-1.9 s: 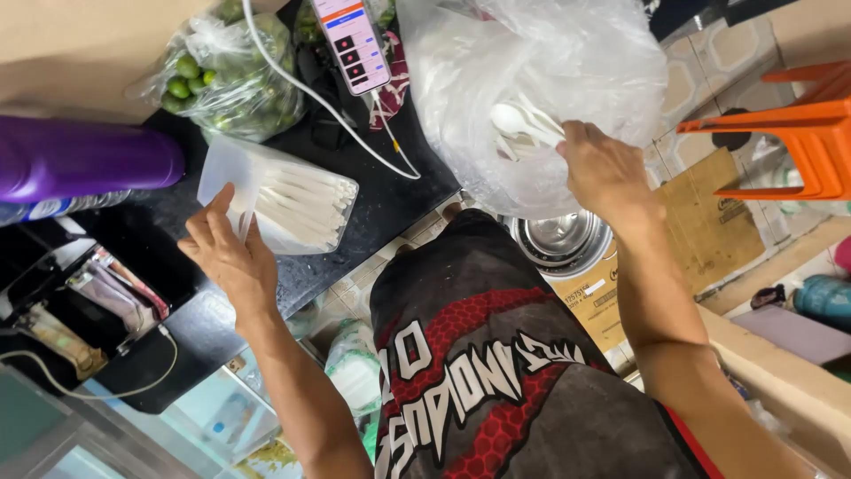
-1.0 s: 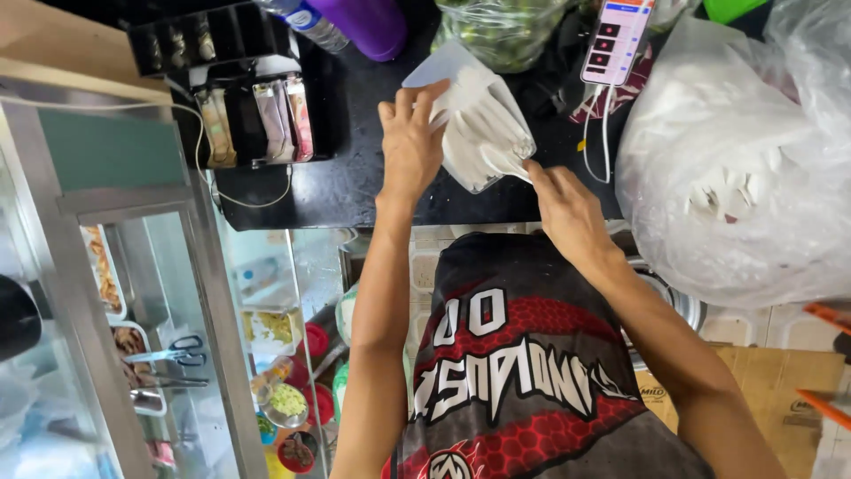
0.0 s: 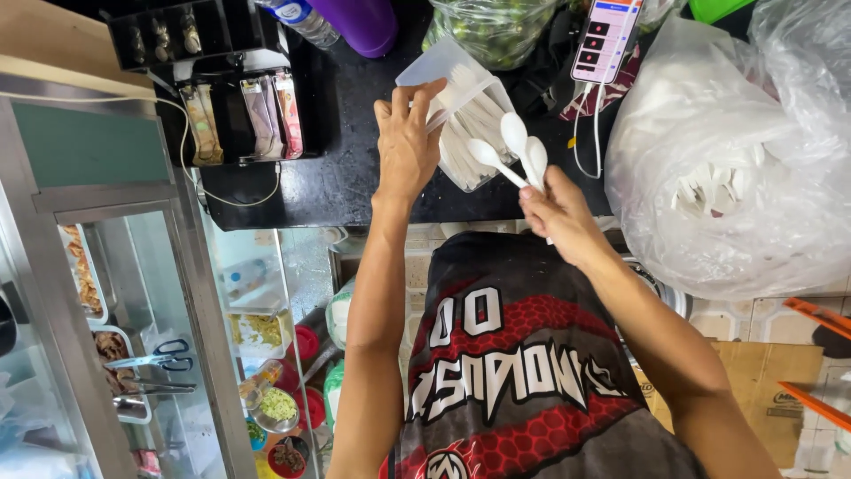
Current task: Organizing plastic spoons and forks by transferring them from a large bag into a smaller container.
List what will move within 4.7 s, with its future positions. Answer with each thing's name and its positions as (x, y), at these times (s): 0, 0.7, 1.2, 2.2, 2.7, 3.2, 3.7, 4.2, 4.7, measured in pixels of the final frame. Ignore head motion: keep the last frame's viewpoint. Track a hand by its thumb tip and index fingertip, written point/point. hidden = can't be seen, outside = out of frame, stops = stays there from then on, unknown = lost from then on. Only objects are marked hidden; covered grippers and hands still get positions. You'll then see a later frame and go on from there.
bunch of white plastic spoons: (520, 157) (475, 138) (496, 125) hidden hidden hidden hidden hidden hidden
left hand: (431, 120)/(440, 82) (429, 123)/(438, 85) (432, 116)/(440, 83) (426, 120)/(437, 82) (433, 120)/(441, 83) (434, 112)/(440, 80) (441, 111)/(447, 82) (465, 104)/(465, 82) (483, 106)/(474, 86)
right hand: (522, 192)/(533, 197) (469, 143)/(476, 153) (490, 146)/(486, 153) (460, 120)/(459, 106) (464, 136)/(463, 136) (473, 121)/(476, 124) (484, 127)/(479, 113) (776, 203)/(771, 184) (711, 161)/(726, 164)

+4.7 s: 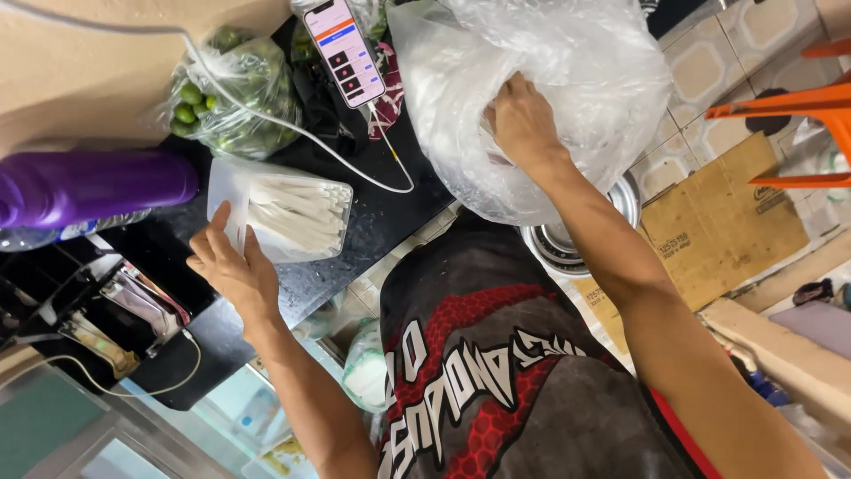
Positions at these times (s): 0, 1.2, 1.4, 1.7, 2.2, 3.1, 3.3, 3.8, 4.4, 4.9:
bunch of white plastic spoons: hidden (475, 203) (299, 224) hidden hidden hidden hidden hidden hidden hidden
bunch of white plastic spoons: hidden hidden hidden hidden hidden hidden (517, 121) (480, 197) hidden hidden
left hand: (243, 224)/(228, 210) (226, 235)/(207, 217) (229, 238)/(203, 219) (235, 242)/(208, 222) (247, 237)/(220, 212) (242, 226)/(228, 218) (246, 225)/(233, 214) (244, 240)/(219, 214) stops
right hand: (491, 108)/(504, 102) (522, 212)/(508, 196) (325, 226)/(344, 229) (277, 212)/(265, 205) (438, 198)/(430, 193) (535, 124)/(519, 96) (531, 139)/(539, 139) (522, 222)/(512, 192) (280, 234)/(259, 223) (268, 252)/(262, 243)

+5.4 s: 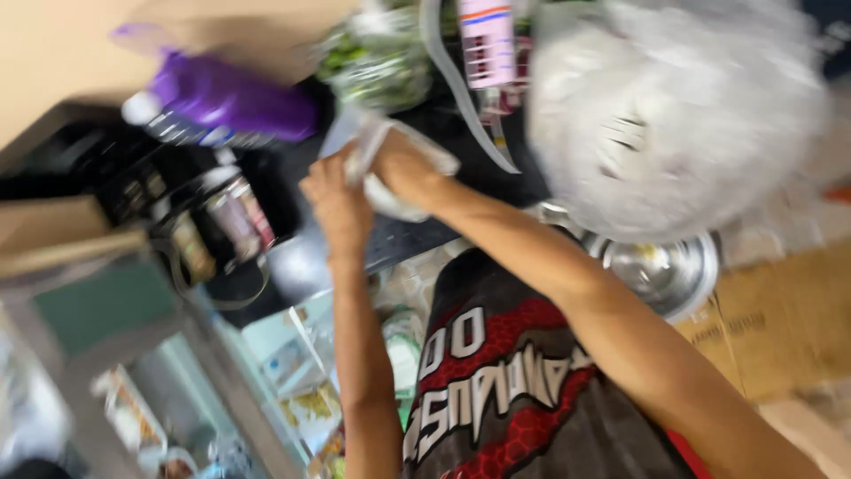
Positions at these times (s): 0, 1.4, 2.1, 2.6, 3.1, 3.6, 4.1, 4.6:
left hand: (365, 176)/(357, 145) (367, 163)/(362, 146) (368, 159)/(361, 146) (366, 157)/(357, 145) (339, 178)/(328, 153) (348, 176)/(332, 149) (357, 173)/(348, 145) (361, 168)/(351, 153)
right hand: (368, 168)/(355, 155) (632, 125)/(629, 133) (647, 153)/(645, 141) (649, 169)/(646, 150) unknown

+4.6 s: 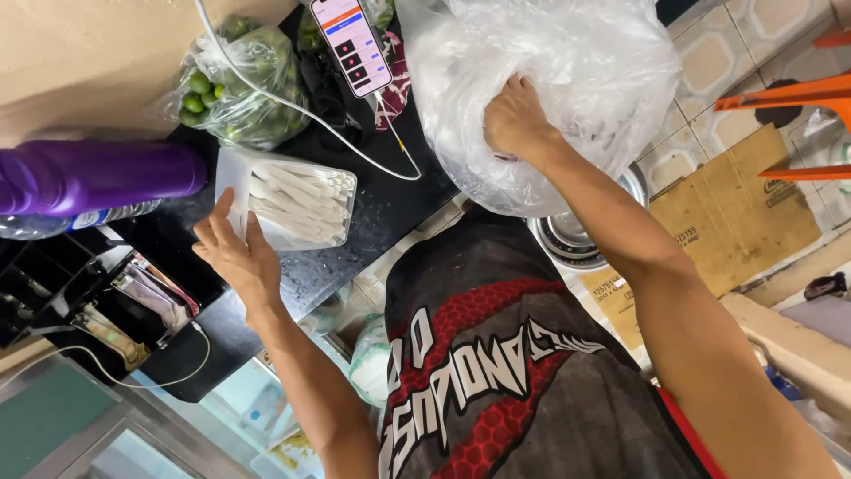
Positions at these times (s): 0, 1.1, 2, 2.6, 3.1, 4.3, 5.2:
bunch of white plastic spoons: hidden (535, 75) (578, 117) (279, 220) hidden hidden hidden
left hand: (247, 212)/(232, 198) (249, 209)/(235, 194) (242, 204)/(230, 191) (233, 242)/(218, 204) (236, 248)/(223, 209) (234, 245)/(218, 205) (255, 235)/(252, 199)
right hand: (504, 131)/(506, 137) (544, 87)/(559, 78) (627, 134)/(615, 139) (331, 206)/(304, 211) (291, 210)/(282, 210) (270, 223)/(256, 214) (508, 109)/(518, 105)

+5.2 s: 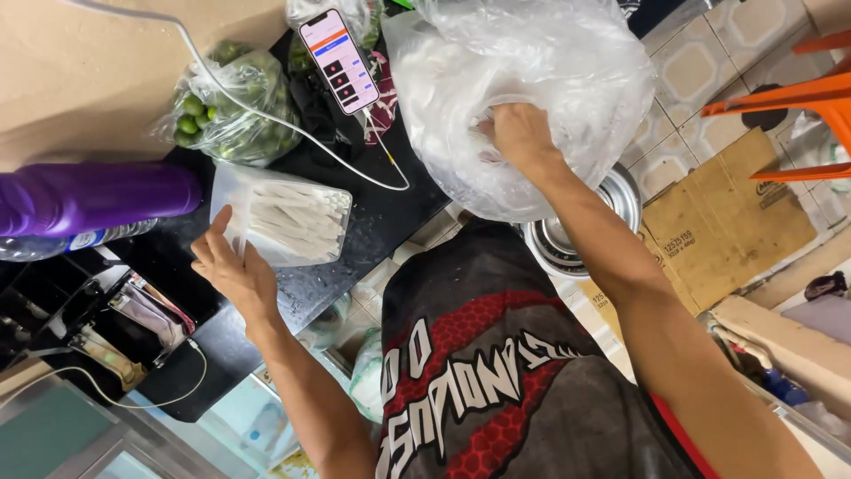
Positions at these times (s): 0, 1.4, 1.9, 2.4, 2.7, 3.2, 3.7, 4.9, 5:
pair of white plastic spoons: hidden (460, 149) (268, 235) (248, 233) (250, 235) hidden hidden hidden hidden
left hand: (241, 256)/(236, 222) (235, 254)/(219, 215) (222, 269)/(207, 229) (223, 265)/(203, 229) (221, 267)/(202, 229) (214, 266)/(199, 226) (216, 262)/(198, 226) (234, 245)/(225, 215) (232, 244)/(226, 216)
right hand: (487, 127)/(497, 122) (469, 126)/(465, 121) (274, 225)/(270, 216) (250, 225)/(243, 215) (262, 246)/(249, 217) (277, 265)/(267, 260) (251, 262)/(241, 256) (513, 123)/(527, 118) (509, 117)/(520, 111)

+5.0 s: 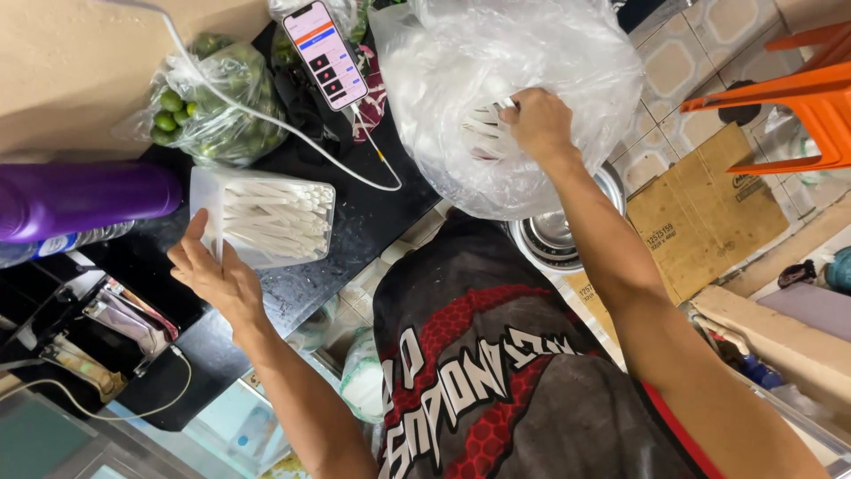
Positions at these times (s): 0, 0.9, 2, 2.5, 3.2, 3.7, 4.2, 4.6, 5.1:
few white plastic spoons: (505, 106) (443, 182) (285, 235) (287, 259) hidden hidden hidden hidden hidden
left hand: (219, 250)/(211, 221) (213, 258)/(193, 221) (207, 269)/(186, 227) (202, 270)/(178, 229) (209, 272)/(182, 233) (232, 259)/(215, 215) (238, 264)/(222, 219) (236, 256)/(228, 221) (228, 255)/(227, 217)
right hand: (502, 113)/(513, 107) (477, 205)/(469, 208) (292, 238)/(281, 239) (299, 268)/(284, 271) (238, 254)/(214, 227) (499, 120)/(491, 116) (493, 123)/(493, 108) (483, 129)/(484, 121) (502, 147)/(480, 131)

